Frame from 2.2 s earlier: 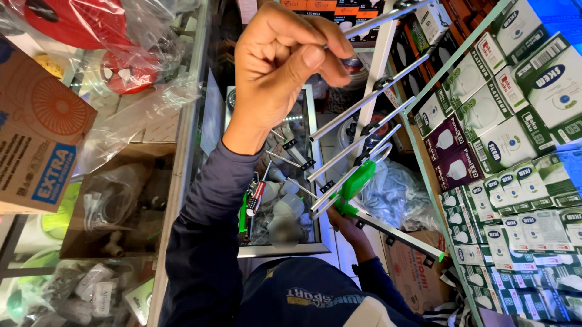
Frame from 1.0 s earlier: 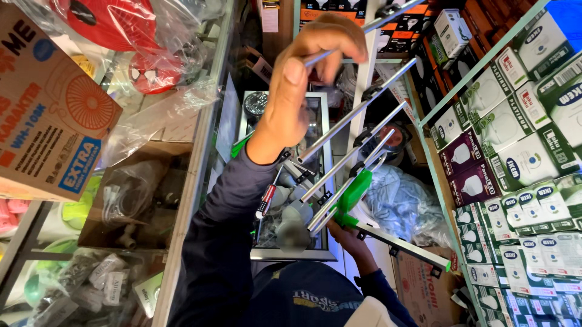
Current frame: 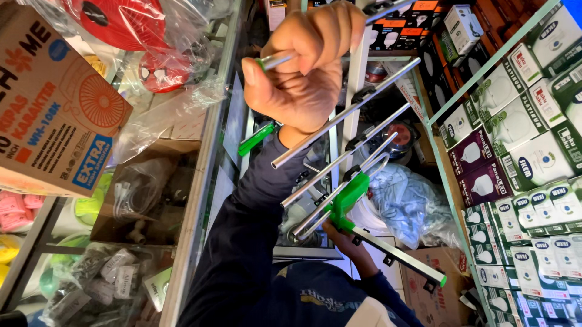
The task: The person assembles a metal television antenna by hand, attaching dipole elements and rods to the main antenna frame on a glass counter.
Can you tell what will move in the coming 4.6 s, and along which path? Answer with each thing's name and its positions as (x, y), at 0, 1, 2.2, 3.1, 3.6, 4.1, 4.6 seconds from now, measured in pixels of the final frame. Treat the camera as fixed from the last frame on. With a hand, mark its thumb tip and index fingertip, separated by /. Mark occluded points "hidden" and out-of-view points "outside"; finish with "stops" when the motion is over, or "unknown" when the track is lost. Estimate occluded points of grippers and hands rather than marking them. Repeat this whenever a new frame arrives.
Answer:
metal TV antenna with green fittings: (350, 168) (323, 161) (311, 161) (294, 167) (276, 168) (278, 164) (288, 167)
small green end cap: (260, 64) (191, 41) hidden hidden hidden hidden hidden
small green end cap: hidden hidden hidden hidden hidden (355, 167) (370, 133)
left hand: (238, 64)/(303, 68) (290, 112)/(335, 120) (297, 138)/(313, 137) (271, 136)/(289, 147) (268, 127)/(293, 143) (266, 120)/(297, 141) (278, 122)/(310, 146)
right hand: (325, 225)/(329, 231) (322, 220)/(324, 222) (321, 243)/(304, 232) (319, 216)/(320, 205) (312, 217)/(313, 214) (357, 169)/(358, 168) (376, 136)/(375, 137)

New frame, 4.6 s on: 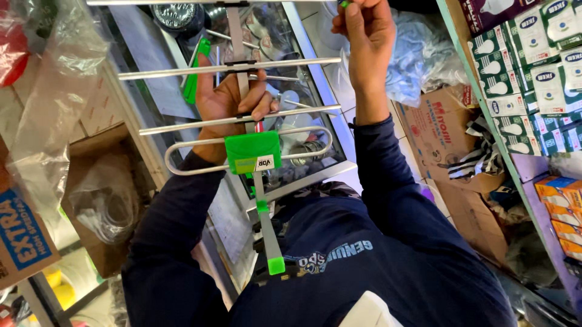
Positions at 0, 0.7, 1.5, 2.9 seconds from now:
metal TV antenna with green fittings: (248, 123) (248, 124) (251, 127) (241, 113)
small green end cap: (344, 5) (340, 2) (355, 8) hidden
left hand: (195, 57)/(263, 79) (198, 58)/(265, 80) (210, 61)/(269, 87) (219, 58)/(248, 72)
right hand: (355, 7)/(352, 8) (348, 1)/(343, 2) (365, 5)/(336, 0) (356, 101)/(340, 97)

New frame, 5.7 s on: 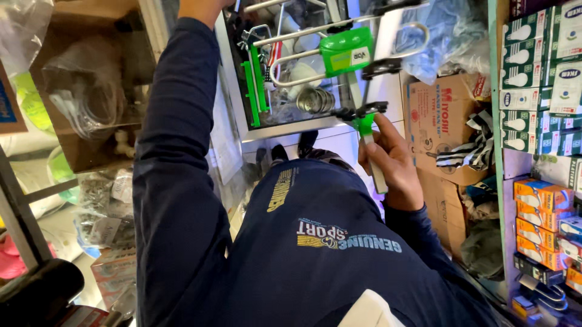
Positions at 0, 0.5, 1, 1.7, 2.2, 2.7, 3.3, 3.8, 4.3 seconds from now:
metal TV antenna with green fittings: (344, 38) (336, 44) (334, 36) outside stops
left hand: (226, 8)/(220, 2) (224, 8)/(218, 1) (219, 9)/(214, 1) outside outside outside outside outside outside
right hand: (368, 146)/(372, 112) (356, 149)/(354, 115) (382, 145)/(364, 109) (395, 126)/(382, 106) (378, 119)/(372, 103) (390, 116)/(387, 99) (388, 117)/(384, 101) (383, 111)/(379, 96) (484, 106)/(483, 96)

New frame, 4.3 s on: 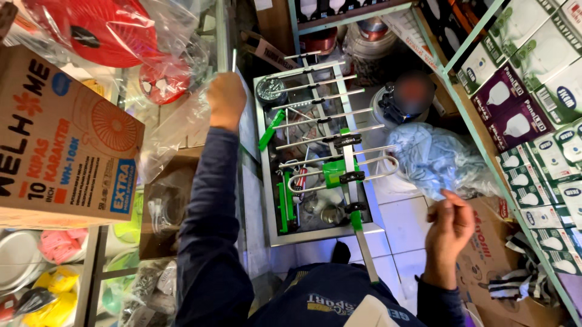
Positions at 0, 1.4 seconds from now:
thin aluminium rod: (233, 77) (277, 170)
left hand: (234, 82)/(234, 85) (333, 198)/(325, 183)
right hand: (447, 202)/(444, 195) (336, 212)/(339, 196)

